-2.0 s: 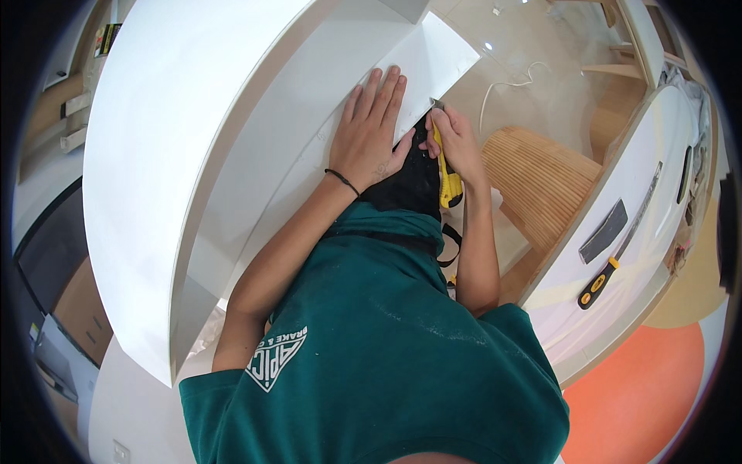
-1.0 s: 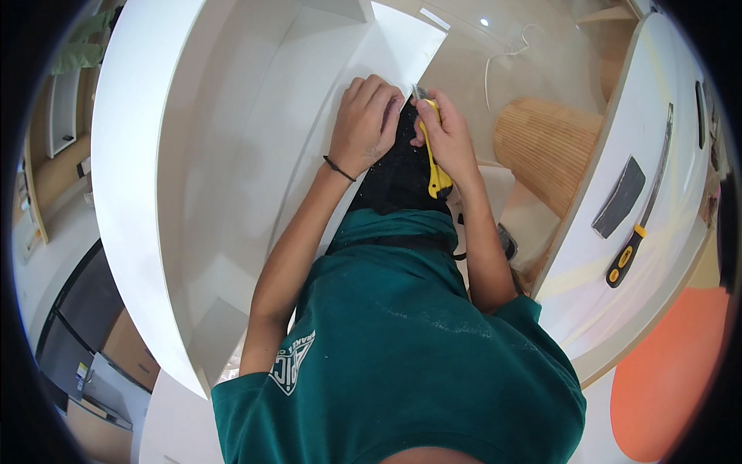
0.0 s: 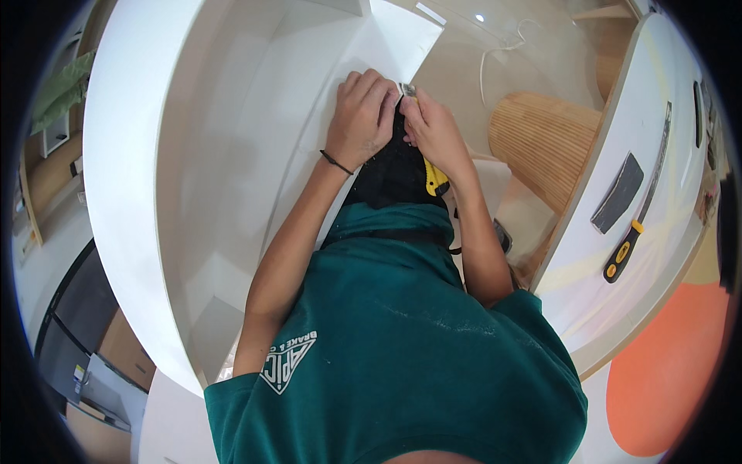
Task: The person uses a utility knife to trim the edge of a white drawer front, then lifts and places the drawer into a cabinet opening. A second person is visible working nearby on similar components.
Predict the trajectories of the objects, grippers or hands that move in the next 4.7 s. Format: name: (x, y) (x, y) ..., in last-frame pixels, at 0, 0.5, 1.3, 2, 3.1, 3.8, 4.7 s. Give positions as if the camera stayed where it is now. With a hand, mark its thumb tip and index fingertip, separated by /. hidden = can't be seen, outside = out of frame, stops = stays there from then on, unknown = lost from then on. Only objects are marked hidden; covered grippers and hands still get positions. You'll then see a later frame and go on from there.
white drawer with black slide rails: (220, 160) (222, 163) (222, 171) (222, 172) (219, 169) (223, 176) (225, 178)
right hand: (403, 99)/(405, 112) (404, 99)/(403, 116) (398, 98)/(400, 116) (397, 103)/(400, 119) (395, 108)/(397, 121) (397, 112)/(400, 125) (395, 115)/(399, 128)

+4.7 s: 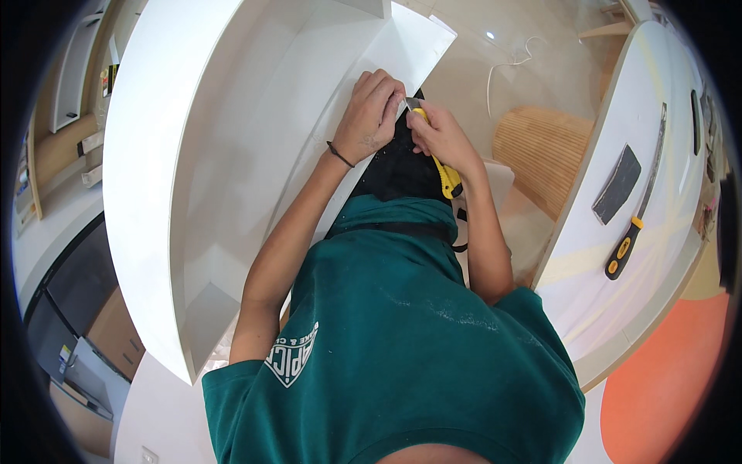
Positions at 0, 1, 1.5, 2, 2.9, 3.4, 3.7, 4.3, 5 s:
white drawer with black slide rails: (238, 157) (240, 159) (245, 154) (259, 154) (268, 153) (266, 175) (269, 178) (267, 137) (239, 145)
yellow utility knife: (436, 154) (442, 154) (443, 119) (612, 190) (603, 259) stops
long file with black and yellow handle: (646, 201) (646, 201) (646, 201) (646, 201) (652, 185) (652, 194) (463, 70) (434, 60) (429, 53)
left hand: (397, 98)/(399, 95) (388, 85)/(387, 84) (412, 119)/(404, 100) (412, 115)/(413, 104) (405, 137)/(414, 124) (401, 123)/(407, 96) (396, 123)/(389, 97) (115, 193)/(64, 191) (206, 291)/(139, 220)
right hand: (406, 112)/(408, 125) (423, 113)/(420, 124) (420, 81)/(435, 87) (621, 190)/(613, 176) (647, 198)/(652, 199) (636, 164)/(636, 163) (412, 70)/(442, 78) (397, 69)/(421, 68) (388, 64)/(416, 61)

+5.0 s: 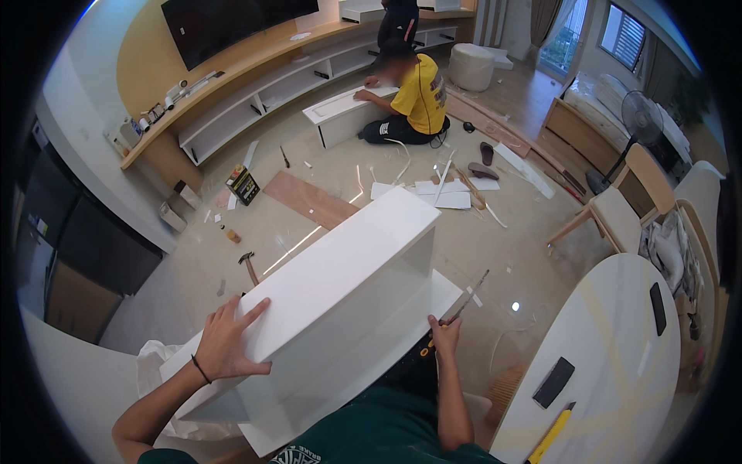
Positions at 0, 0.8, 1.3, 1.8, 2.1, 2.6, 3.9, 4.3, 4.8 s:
white drawer with black slide rails: (330, 319) (323, 321) (315, 323) (313, 331) (314, 327) (308, 326) (313, 320) stops
long file with black and yellow handle: (456, 316) (451, 309) (453, 309) (446, 342) (427, 339) (428, 336) (425, 350) (430, 328) (428, 344)
left hand: (266, 372)/(266, 303) (274, 338)/(251, 281) (370, 258)/(349, 214) (370, 249)/(350, 209) (370, 248)/(353, 207) (370, 247)/(353, 208) (365, 245)/(347, 207) stops
right hand: (428, 317)/(446, 320) (424, 313)/(443, 313) (432, 311)/(446, 315) (443, 351)/(446, 346) (426, 347)/(430, 352) (429, 343)/(433, 347) (423, 358)/(428, 366) (427, 336)/(431, 343) (435, 332)/(441, 331)

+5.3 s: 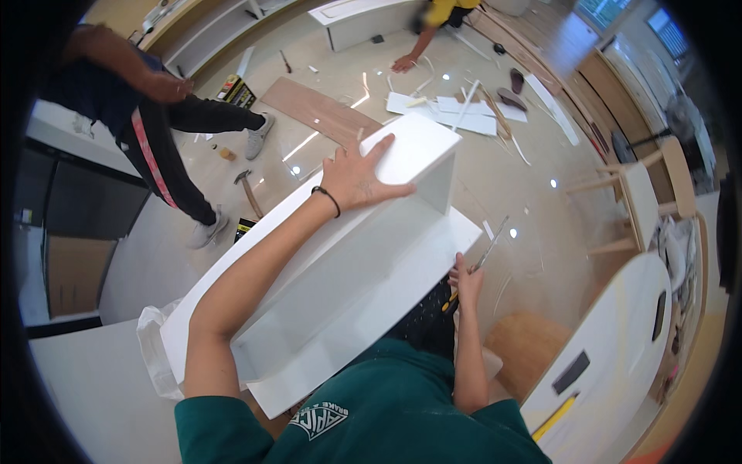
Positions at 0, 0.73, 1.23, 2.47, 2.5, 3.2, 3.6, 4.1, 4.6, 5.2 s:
white drawer with black slide rails: (336, 267) (381, 186) outside outside outside (278, 77) (262, 103) (290, 111) (273, 80) (284, 82)
long file with black and yellow handle: (478, 264) (503, 251) (652, 27) (629, 40) (622, 36) outside outside (376, 22) outside (361, 21)
left hand: (411, 199)/(385, 140) (371, 181)/(357, 95) (73, 163)/(103, 62) (374, 156)/outside (358, 158)/outside (239, 228)/(198, 155) (243, 195)/(236, 189) (275, 190)/(267, 194) (247, 166)/(238, 164) (255, 151)/(246, 150)
right hand: (457, 255)/(463, 263) (478, 236)/(492, 242) outside/(625, 18) (600, 35)/(597, 35) (598, 36)/(595, 35) (424, 22)/outside (339, 47)/(365, 10) (358, 60)/(376, 37) (337, 36)/(360, 15) (335, 53)/(355, 34)

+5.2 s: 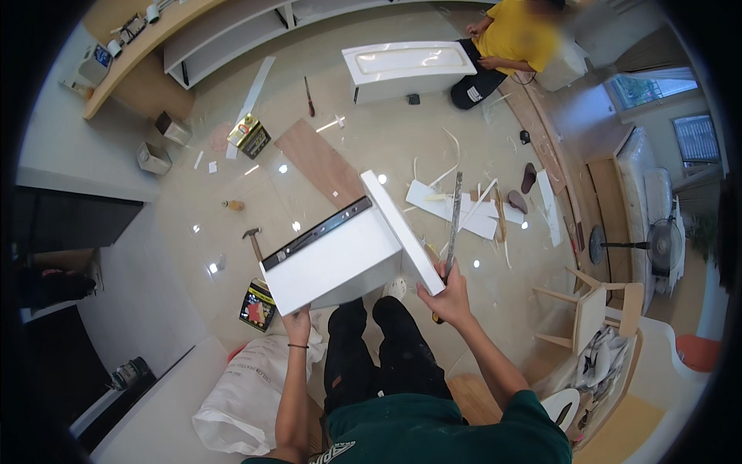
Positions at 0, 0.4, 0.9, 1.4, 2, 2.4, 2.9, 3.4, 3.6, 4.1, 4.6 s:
white drawer with black slide rails: (348, 258) (344, 243) (344, 231) (367, 133) outside outside outside outside (259, 3) (298, 65) (308, 83)
long file with black and yellow handle: (450, 249) (431, 234) (444, 216) hidden hidden hidden hidden outside outside (359, 7) (378, 33)
left hand: (307, 302)/(295, 293) (303, 283)/(289, 273) (302, 272)/(293, 267) (300, 300)/(282, 247) (272, 128)/(252, 106) (218, 47)/(192, 39) (192, 30)/(184, 21) (217, 52)/(214, 53) (238, 78)/(234, 79) (271, 119)/(267, 118) (279, 131)/(275, 130)
right hand: (417, 287)/(441, 274) (407, 263)/(424, 248) (412, 249)/(433, 236) (688, 152)/(690, 90) unknown

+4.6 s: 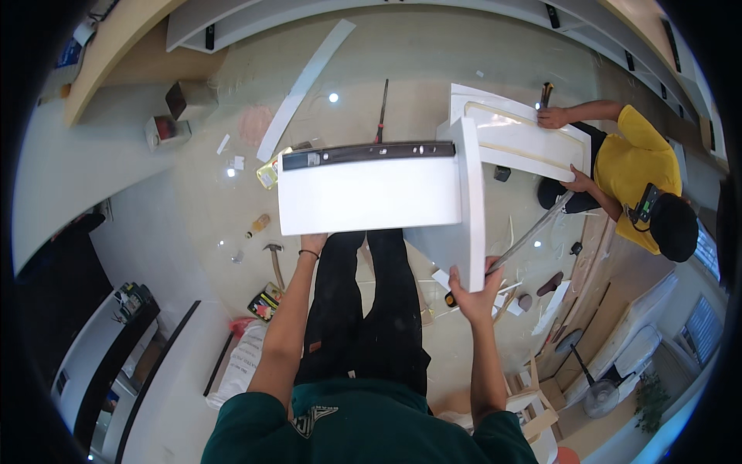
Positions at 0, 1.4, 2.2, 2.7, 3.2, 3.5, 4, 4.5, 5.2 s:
white drawer with black slide rails: (383, 197) (358, 254) (361, 247) (360, 242) (347, 227) (370, 219) (367, 219) (372, 228) (375, 265)
long file with black and yellow handle: (512, 252) (484, 300) outside outside outside stops
left hand: (326, 217)/(321, 206) (386, 240)/(358, 207) (401, 247)/(375, 216) (398, 245)/(371, 212) (361, 214)/(333, 184) (340, 203)/(317, 173) (324, 195)/(300, 167) (327, 198)/(307, 172) (314, 241)/(308, 220)
right hand: (449, 275)/(479, 269) (466, 320)/(491, 292) outside outside (481, 278)/(485, 269) (422, 291)/(425, 283) (406, 290)/(413, 281) (399, 289)/(419, 266) (406, 315)/(413, 297)

